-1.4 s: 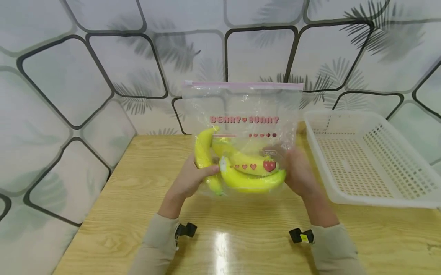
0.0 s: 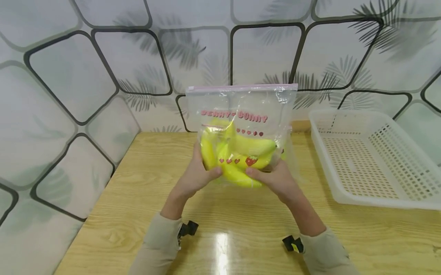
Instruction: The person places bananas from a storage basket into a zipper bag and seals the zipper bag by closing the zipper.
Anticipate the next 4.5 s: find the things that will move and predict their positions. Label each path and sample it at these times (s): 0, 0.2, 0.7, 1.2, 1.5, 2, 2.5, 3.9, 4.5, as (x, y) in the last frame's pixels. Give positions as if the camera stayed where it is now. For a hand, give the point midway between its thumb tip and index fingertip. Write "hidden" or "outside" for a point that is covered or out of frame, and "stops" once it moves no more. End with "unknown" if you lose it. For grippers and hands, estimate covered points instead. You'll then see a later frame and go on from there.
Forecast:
clear zipper bag of bananas: (240, 137) (238, 138) (238, 139) (237, 138) (238, 138) (230, 142) (199, 145) (191, 159) hidden
left hand: (218, 148) (220, 150) (218, 150) (216, 148) (213, 146) (203, 148) (178, 148) unknown
right hand: (247, 161) (245, 162) (263, 146) (264, 145) (264, 145) (249, 147) (219, 143) (190, 160) unknown

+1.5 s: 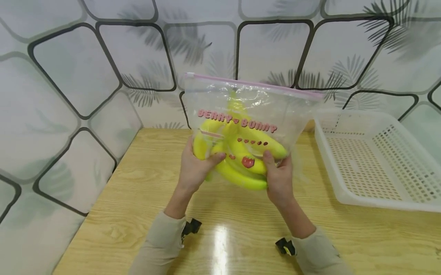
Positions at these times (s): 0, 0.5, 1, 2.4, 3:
clear zipper bag of bananas: (243, 136) (234, 140) (202, 142) (194, 157) hidden
left hand: (217, 144) (207, 146) (181, 146) unknown
right hand: (269, 144) (253, 145) (222, 141) (193, 157) unknown

